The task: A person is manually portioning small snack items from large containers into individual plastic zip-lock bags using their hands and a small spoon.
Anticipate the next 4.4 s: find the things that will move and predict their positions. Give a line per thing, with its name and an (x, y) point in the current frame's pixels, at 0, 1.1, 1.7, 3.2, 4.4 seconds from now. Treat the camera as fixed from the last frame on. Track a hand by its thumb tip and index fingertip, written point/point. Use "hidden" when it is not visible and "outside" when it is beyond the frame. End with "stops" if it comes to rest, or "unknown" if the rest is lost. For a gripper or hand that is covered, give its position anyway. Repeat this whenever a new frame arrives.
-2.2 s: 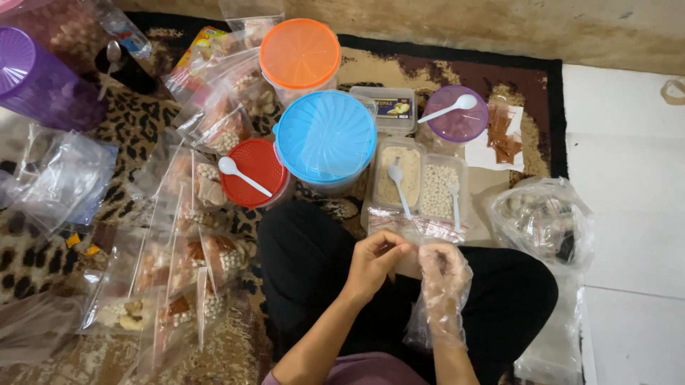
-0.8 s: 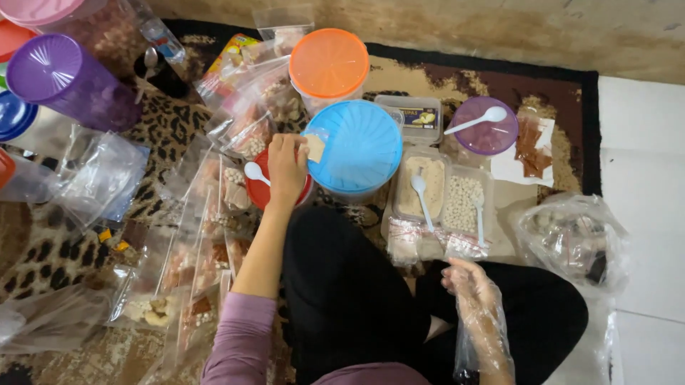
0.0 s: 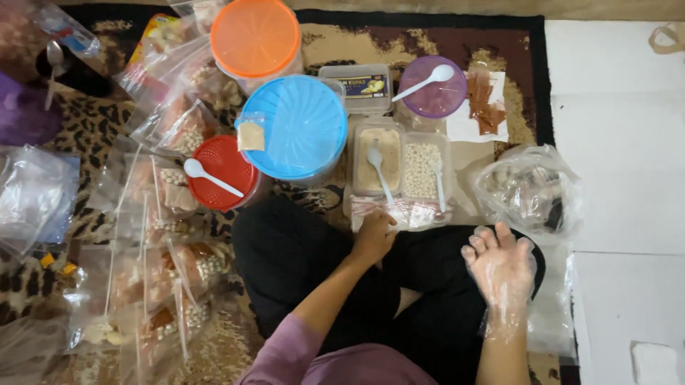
clear rectangular lid: (305, 130) (305, 130) (378, 159) stops
left hand: (394, 232)/(394, 224) (391, 221)/(390, 219) (393, 226)/(393, 213) (380, 243)/(378, 247) (394, 265)/(398, 262)
right hand: (528, 245)/(502, 224) (401, 171)/(410, 165) (403, 188)/(413, 172) (405, 246)/(397, 231) (405, 264)/(402, 251)

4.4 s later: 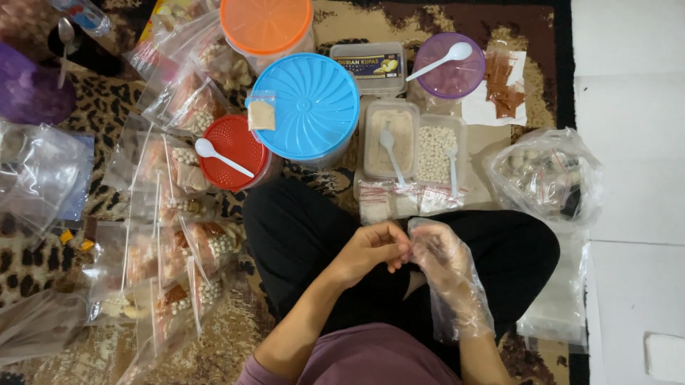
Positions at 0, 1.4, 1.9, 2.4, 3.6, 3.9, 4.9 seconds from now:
left hand: (406, 248)/(409, 245) (385, 222)/(385, 212) (370, 209)/(374, 191) (368, 191)/(370, 194) (387, 199)/(381, 190) (386, 201)/(373, 189) (411, 239)/(412, 237)
right hand: (417, 247)/(414, 234) (438, 220)/(442, 219) (405, 210)/(404, 191) (415, 223)/(419, 213) (395, 215)/(392, 220) (384, 220)/(388, 224) (401, 243)/(407, 243)

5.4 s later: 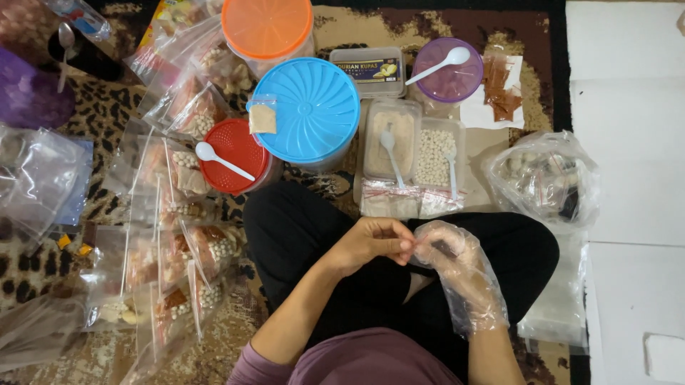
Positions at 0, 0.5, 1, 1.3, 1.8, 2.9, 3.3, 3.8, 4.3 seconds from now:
small clear zip bag: (414, 247) (413, 230) (405, 232) (408, 236) (407, 218) (393, 187) (394, 190) (387, 180) (373, 168)
clear rectangular lid: (440, 155) (440, 155) (440, 155) (440, 155) (440, 155) (440, 155) (442, 154) (465, 151) (402, 137)
left hand: (411, 245)/(414, 241) (416, 231)/(413, 228) (395, 231)/(397, 224) (419, 253)/(424, 220) (418, 235)/(423, 205) (408, 200)/(406, 177) (410, 203)/(407, 178) (404, 186)/(396, 164) (388, 170)/(373, 150)
right hand: (408, 247)/(414, 254) (406, 231)/(410, 228) (408, 230)/(414, 237) (419, 237)/(423, 238) (412, 217)/(417, 220) (468, 179)/(472, 185) (459, 170)/(459, 169) (482, 181)/(492, 177) (416, 160)/(421, 154)

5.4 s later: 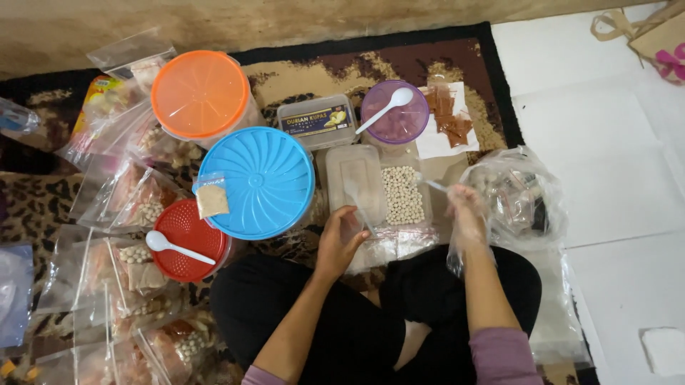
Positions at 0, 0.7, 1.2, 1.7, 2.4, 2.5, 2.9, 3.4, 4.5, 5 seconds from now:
small clear zip bag: (352, 226) (355, 225) (363, 229) (370, 224) (369, 223) (367, 221) (370, 224) (369, 222) (370, 221) (363, 217)
white plastic spoon: (433, 184) (437, 199) (431, 205) (440, 202) (402, 215) (425, 204) (424, 209) (434, 209) (427, 206) (414, 198)
left hand: (369, 233)/(353, 207) (367, 231)/(350, 206) (378, 240)/(361, 212) (386, 233)/(374, 208) (385, 230)/(367, 203) (384, 229)/(366, 202) (387, 233)/(372, 206) (386, 231)/(369, 205) (386, 230)/(370, 203) (379, 221)/(362, 198)
right hand: (451, 189)/(453, 187) (457, 196)/(444, 192) (448, 196)/(439, 201) (469, 200)/(456, 199) (417, 213)/(413, 211) (449, 204)/(436, 203) (439, 203)/(439, 209) (460, 204)/(449, 203) (455, 203)/(443, 206) (421, 208)/(423, 204)

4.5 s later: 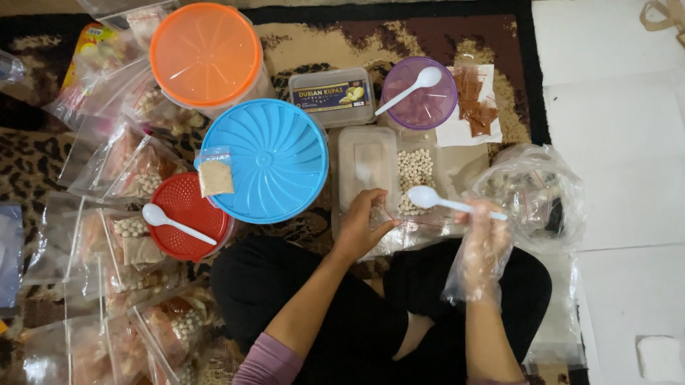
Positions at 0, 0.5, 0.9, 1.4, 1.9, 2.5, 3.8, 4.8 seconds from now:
white plastic spoon: (447, 203) (430, 190) (442, 197) (447, 198) (425, 207) (421, 208) (443, 197) (455, 199)
right hand: (481, 203)/(465, 205) (437, 202)/(439, 197) (459, 189)/(450, 192) (482, 200)/(467, 196) (457, 200)/(438, 202) (447, 205)/(433, 208) (470, 199)/(458, 200) (493, 203)/(475, 200)

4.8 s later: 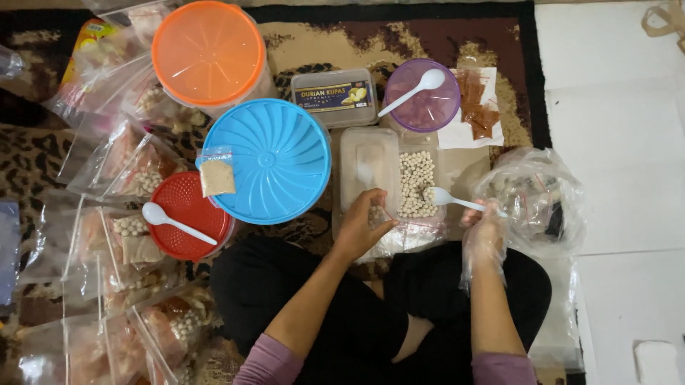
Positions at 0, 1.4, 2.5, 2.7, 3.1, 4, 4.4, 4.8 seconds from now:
small clear zip bag: (379, 213) (383, 216) (382, 213) (383, 216) (404, 234) (397, 347) (393, 364) (393, 373)
white plastic spoon: (457, 201) (417, 216) (413, 178) stops
left hand: (397, 223)/(383, 193) (400, 227)/(388, 197) (399, 228)/(386, 196) (401, 232)/(393, 198) (406, 250)/(402, 233) (410, 353)/(400, 333) (408, 364)/(400, 355) (393, 357)/(402, 336)
right hand: (495, 206)/(477, 202) (436, 207)/(425, 210) (426, 228)/(421, 216) (387, 228)/(389, 213) (414, 236)/(414, 232) (407, 368)/(405, 365) outside outside

